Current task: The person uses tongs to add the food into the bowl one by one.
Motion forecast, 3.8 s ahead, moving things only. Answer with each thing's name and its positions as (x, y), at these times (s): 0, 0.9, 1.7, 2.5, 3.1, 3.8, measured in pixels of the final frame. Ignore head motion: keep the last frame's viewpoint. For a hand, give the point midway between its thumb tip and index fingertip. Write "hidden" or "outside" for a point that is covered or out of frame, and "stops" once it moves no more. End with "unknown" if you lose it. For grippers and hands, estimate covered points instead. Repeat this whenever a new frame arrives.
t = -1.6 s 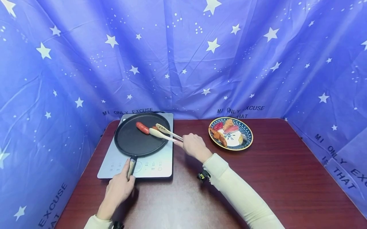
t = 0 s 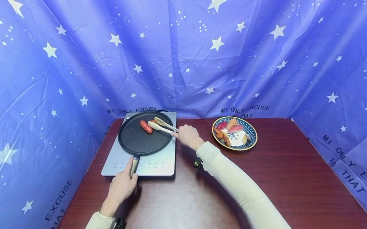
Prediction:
cream-tipped metal tongs: (165, 127) (162, 125) (160, 123) (159, 122) (157, 120) (179, 118)
small red crab claw: (154, 122) (152, 120) (150, 118) (149, 117) (150, 118) (151, 120)
right hand: (181, 136) (177, 133) (174, 131) (172, 129) (171, 129) (196, 128)

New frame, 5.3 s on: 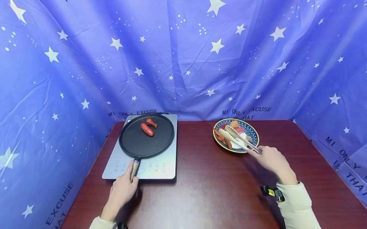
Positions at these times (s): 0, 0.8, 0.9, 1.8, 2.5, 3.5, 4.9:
cream-tipped metal tongs: (241, 140) (245, 145) (245, 145) (248, 146) (250, 144) (250, 139) (245, 134)
right hand: (258, 155) (263, 159) (264, 159) (267, 160) (269, 157) (270, 154) (265, 149)

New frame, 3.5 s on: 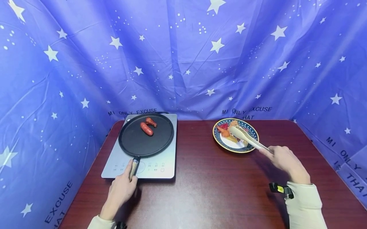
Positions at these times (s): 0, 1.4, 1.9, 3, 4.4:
cream-tipped metal tongs: (249, 139) (245, 134) (240, 133) (211, 127) (171, 136)
right hand: (270, 154) (265, 149) (260, 147) (231, 140) (192, 147)

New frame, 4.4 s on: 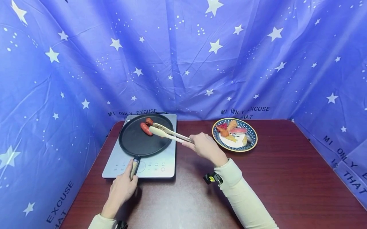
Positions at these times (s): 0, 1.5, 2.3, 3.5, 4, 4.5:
cream-tipped metal tongs: (171, 135) (154, 143) (153, 139) (151, 132) (149, 132) (146, 132)
brownish-orange crab claw: hidden (143, 140) (144, 139) (143, 132) (141, 131) (138, 132)
right hand: (192, 146) (175, 152) (172, 146) (168, 140) (165, 139) (163, 140)

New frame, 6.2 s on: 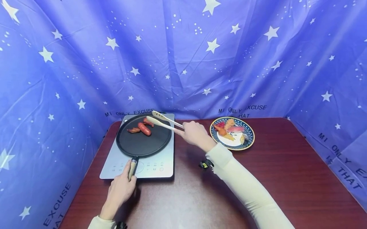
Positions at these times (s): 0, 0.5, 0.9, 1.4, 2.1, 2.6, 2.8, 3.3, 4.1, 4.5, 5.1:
cream-tipped metal tongs: (166, 123) (185, 124) (198, 125) (218, 131) (230, 135) (231, 135) (231, 136) (230, 136) (233, 135) stops
orange-red pointed crab claw: (221, 131) (221, 131) (221, 131) (221, 131) (221, 131) (221, 131) (221, 131) (221, 131) (220, 126) (220, 125) (218, 123)
right hand: (184, 133) (204, 135) (218, 134) (238, 141) (248, 140) (249, 144) (249, 149) stops

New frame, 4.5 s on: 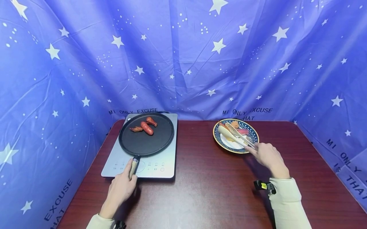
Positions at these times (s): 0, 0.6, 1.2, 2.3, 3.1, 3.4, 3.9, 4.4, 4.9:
cream-tipped metal tongs: (236, 136) (235, 136) (235, 136) (224, 132) (201, 128) (195, 130) (185, 131) (177, 132) (176, 132)
orange-red pointed crab claw: (224, 127) (222, 125) (222, 124) (207, 120) (186, 118) (180, 120) (168, 122) (163, 126) (163, 127)
right hand: (257, 152) (255, 151) (256, 153) (243, 147) (223, 144) (216, 144) (204, 144) (196, 145) (194, 144)

